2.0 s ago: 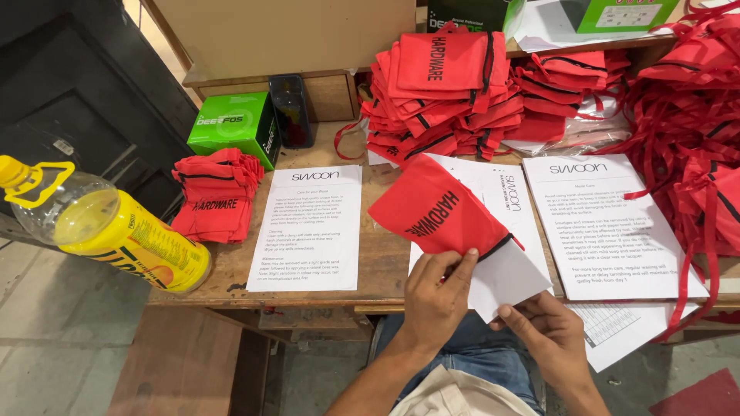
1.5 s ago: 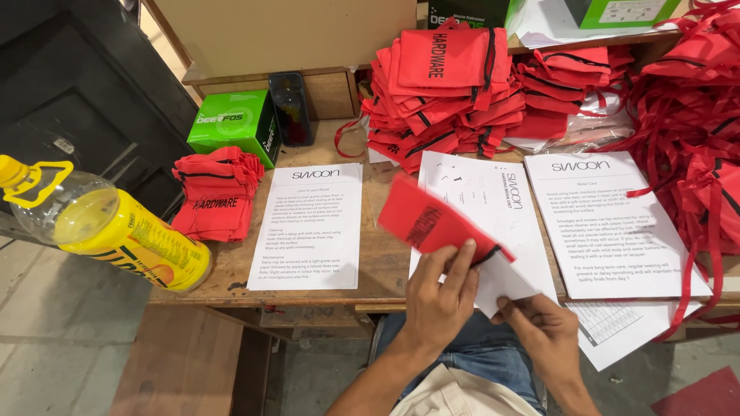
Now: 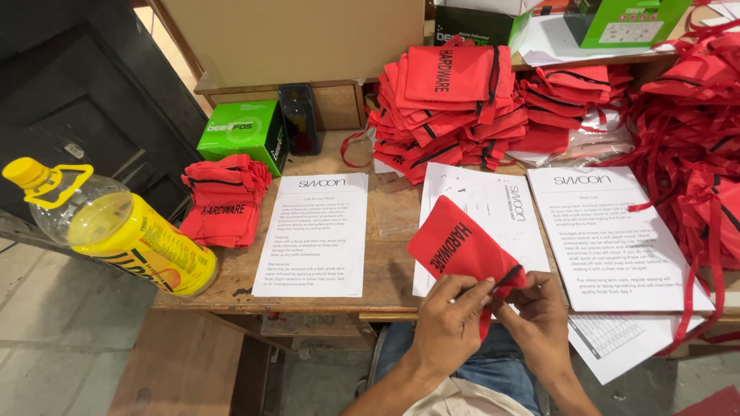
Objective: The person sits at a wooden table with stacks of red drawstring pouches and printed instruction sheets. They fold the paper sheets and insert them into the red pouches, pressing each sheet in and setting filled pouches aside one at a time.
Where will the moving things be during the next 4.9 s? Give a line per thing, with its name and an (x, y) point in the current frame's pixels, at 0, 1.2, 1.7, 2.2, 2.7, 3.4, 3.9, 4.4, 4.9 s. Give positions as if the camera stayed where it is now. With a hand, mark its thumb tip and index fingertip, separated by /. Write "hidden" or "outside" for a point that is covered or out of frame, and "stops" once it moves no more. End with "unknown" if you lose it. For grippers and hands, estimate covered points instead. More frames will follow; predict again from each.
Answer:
red HARDWARE pouch: (465, 251) hidden hidden (442, 273) (462, 287) (468, 302) (537, 280) (633, 62) (589, 55)
left hand: (485, 299)/(493, 279) (381, 260)/(373, 246) (318, 344)/(300, 310) (431, 297)/(414, 264) (451, 292)/(417, 265) (482, 347)/(446, 282) (495, 345)/(473, 294) (472, 341)/(467, 321) (465, 321)/(462, 311)

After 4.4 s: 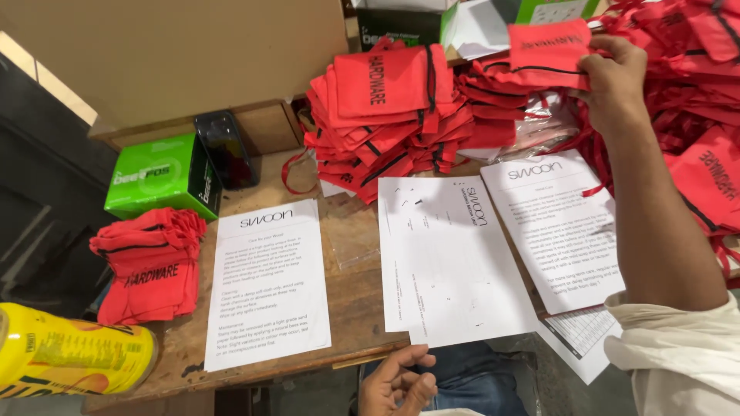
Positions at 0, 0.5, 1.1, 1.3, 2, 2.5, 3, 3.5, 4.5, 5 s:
red HARDWARE pouch: (549, 55) (499, 58) (382, 86) (380, 130) (382, 145) (343, 134) (425, 184) (339, 144) (278, 158) (292, 184)
red HARDWARE pouch: hidden hidden hidden hidden hidden hidden (461, 216) (397, 195) (350, 197) (329, 197)
left hand: (429, 375)/(423, 349) (422, 347)/(419, 332) (414, 350)/(413, 337) (418, 360)/(415, 341) (420, 370)/(420, 350) (419, 372)/(418, 352) (423, 374)/(421, 352) (438, 384)/(435, 356) (419, 383)/(416, 359) unknown
right hand: (583, 60)/(583, 43) (522, 78)/(523, 65) (371, 109)/(386, 80) (378, 133)/(386, 87) (402, 107)/(410, 104) (379, 109)/(394, 107) (444, 156)/(454, 153) (381, 118)/(384, 106) (321, 213)/(302, 191) (447, 328)/(440, 298)

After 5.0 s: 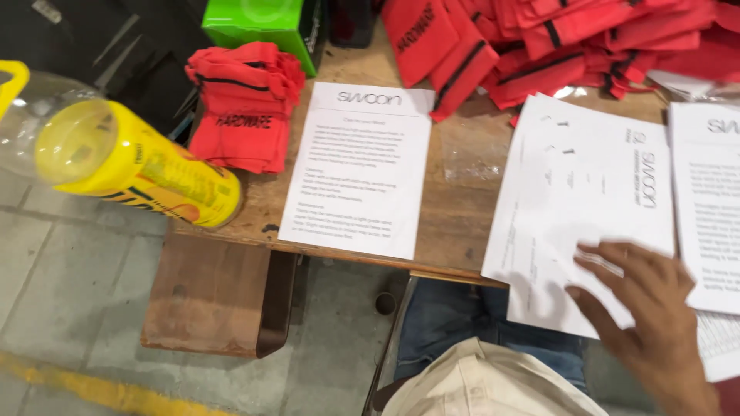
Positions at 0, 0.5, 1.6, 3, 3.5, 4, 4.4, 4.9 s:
wood care instruction sheet: (360, 168) (360, 168) (360, 168) (360, 168) (361, 189) (389, 213) (454, 241) (440, 254)
assembly diagram sheet: (590, 214) (590, 214) (590, 214) (622, 248) (613, 230) (676, 232) (568, 248) (530, 235)
right hand: (569, 294)/(577, 259) (635, 384)/(643, 355) (608, 363)/(615, 341) (598, 368)/(599, 328) (648, 314)/(667, 303) (727, 309)/(732, 306) (557, 321)/(547, 290) outside/(660, 405)

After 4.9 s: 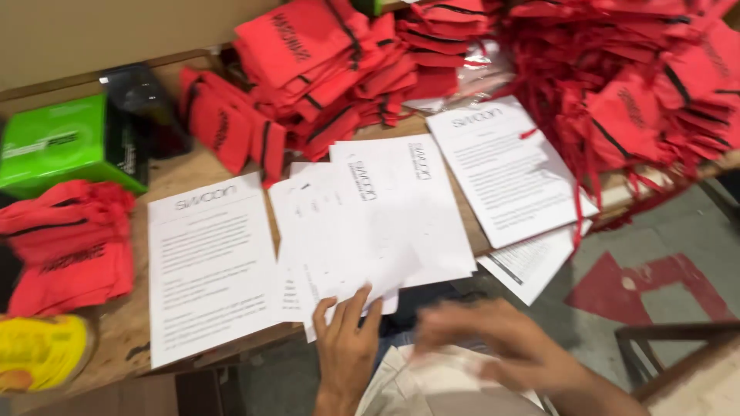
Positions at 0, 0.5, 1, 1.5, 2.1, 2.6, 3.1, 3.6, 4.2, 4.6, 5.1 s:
wood care instruction sheet: (289, 283) (311, 269) (308, 272) (308, 277) (313, 301) (329, 326) (336, 336) (366, 262) (371, 266) (365, 262) (395, 243)
assembly diagram sheet: (347, 237) (349, 225) (349, 225) (349, 227) (349, 203) (360, 237) (344, 240) (356, 239) (345, 236) (351, 234) (403, 227)
metal care instruction sheet: (506, 170) (506, 170) (515, 158) (517, 158) (434, 244) (440, 253) (431, 246) (433, 253) (435, 264) (435, 246) (401, 232)
left hand: (374, 316)/(378, 301) (380, 305)/(383, 291) (381, 303)/(383, 290) (379, 303)/(381, 288) (375, 305)/(372, 299) (414, 298)/(414, 284) (420, 278)/(409, 261) (402, 301)/(402, 277) (401, 289)/(396, 278) (416, 286)/(415, 257) (324, 257)/(259, 234)
right hand: (452, 354)/(418, 310) (535, 250)/(528, 206) (545, 226)/(539, 209) (557, 204)/(563, 210) (442, 309)/(424, 296) (460, 291)/(446, 276) (439, 303)/(431, 283) (454, 268)/(446, 265) (449, 286)/(449, 260) (440, 287)/(458, 252) (498, 238)/(496, 233)

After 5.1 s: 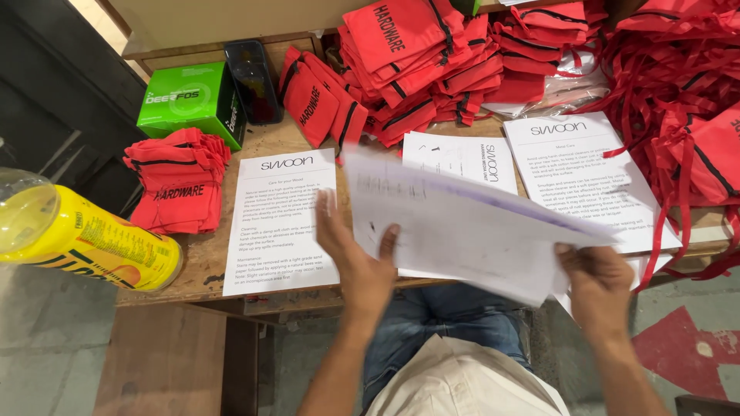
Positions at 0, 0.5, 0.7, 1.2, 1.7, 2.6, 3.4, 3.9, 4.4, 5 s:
wood care instruction sheet: (462, 225) (504, 196) (473, 194) (484, 194) (484, 181) (448, 242) (452, 228) (437, 239) (436, 241) (445, 223)
assembly diagram sheet: (462, 225) (504, 196) (473, 194) (484, 194) (484, 181) (448, 242) (440, 249) (437, 239) (436, 241) (445, 223)
metal care instruction sheet: (462, 225) (504, 196) (473, 194) (484, 194) (484, 181) (448, 242) (452, 228) (437, 239) (436, 241) (445, 223)
left hand: (393, 229)/(342, 198) (387, 205)/(376, 179) (384, 205)/(372, 187) (393, 206)/(369, 187) (372, 212)/(356, 200) (357, 212)/(361, 204) (379, 204)/(386, 191) (381, 200)/(393, 189) (384, 200)/(396, 191) (393, 178)/(405, 169)
right hand: (559, 251)/(558, 246) (573, 183)/(576, 176) (541, 192)/(544, 182) (544, 186)/(546, 172) (549, 187)/(552, 172) (531, 241)/(534, 224) (495, 261)/(484, 226) (483, 287)/(443, 250) (477, 286)/(437, 260) (455, 217)/(455, 181)

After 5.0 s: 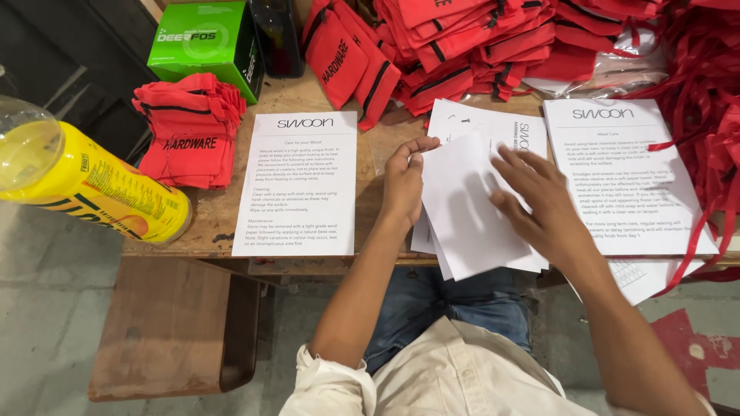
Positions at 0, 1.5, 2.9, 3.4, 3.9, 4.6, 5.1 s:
wood care instruction sheet: (472, 208) (475, 205) (467, 177) (455, 179) (454, 180) (455, 183) (459, 187)
assembly diagram sheet: (472, 208) (475, 205) (467, 177) (455, 179) (454, 180) (455, 183) (459, 187)
metal care instruction sheet: (472, 208) (475, 205) (467, 177) (455, 179) (454, 180) (455, 183) (459, 187)
left hand: (419, 153)/(434, 144) (420, 152)/(420, 140) (482, 250)/(472, 221) (469, 247)/(455, 230) (470, 249)/(455, 221) (465, 235)/(453, 224) (472, 223)/(494, 196)
right hand: (487, 204)/(492, 165) (520, 273)/(527, 260) (500, 205)/(501, 192) (495, 213)/(464, 180) (493, 216)/(460, 185) (497, 215)/(478, 178) (519, 252)/(503, 221)

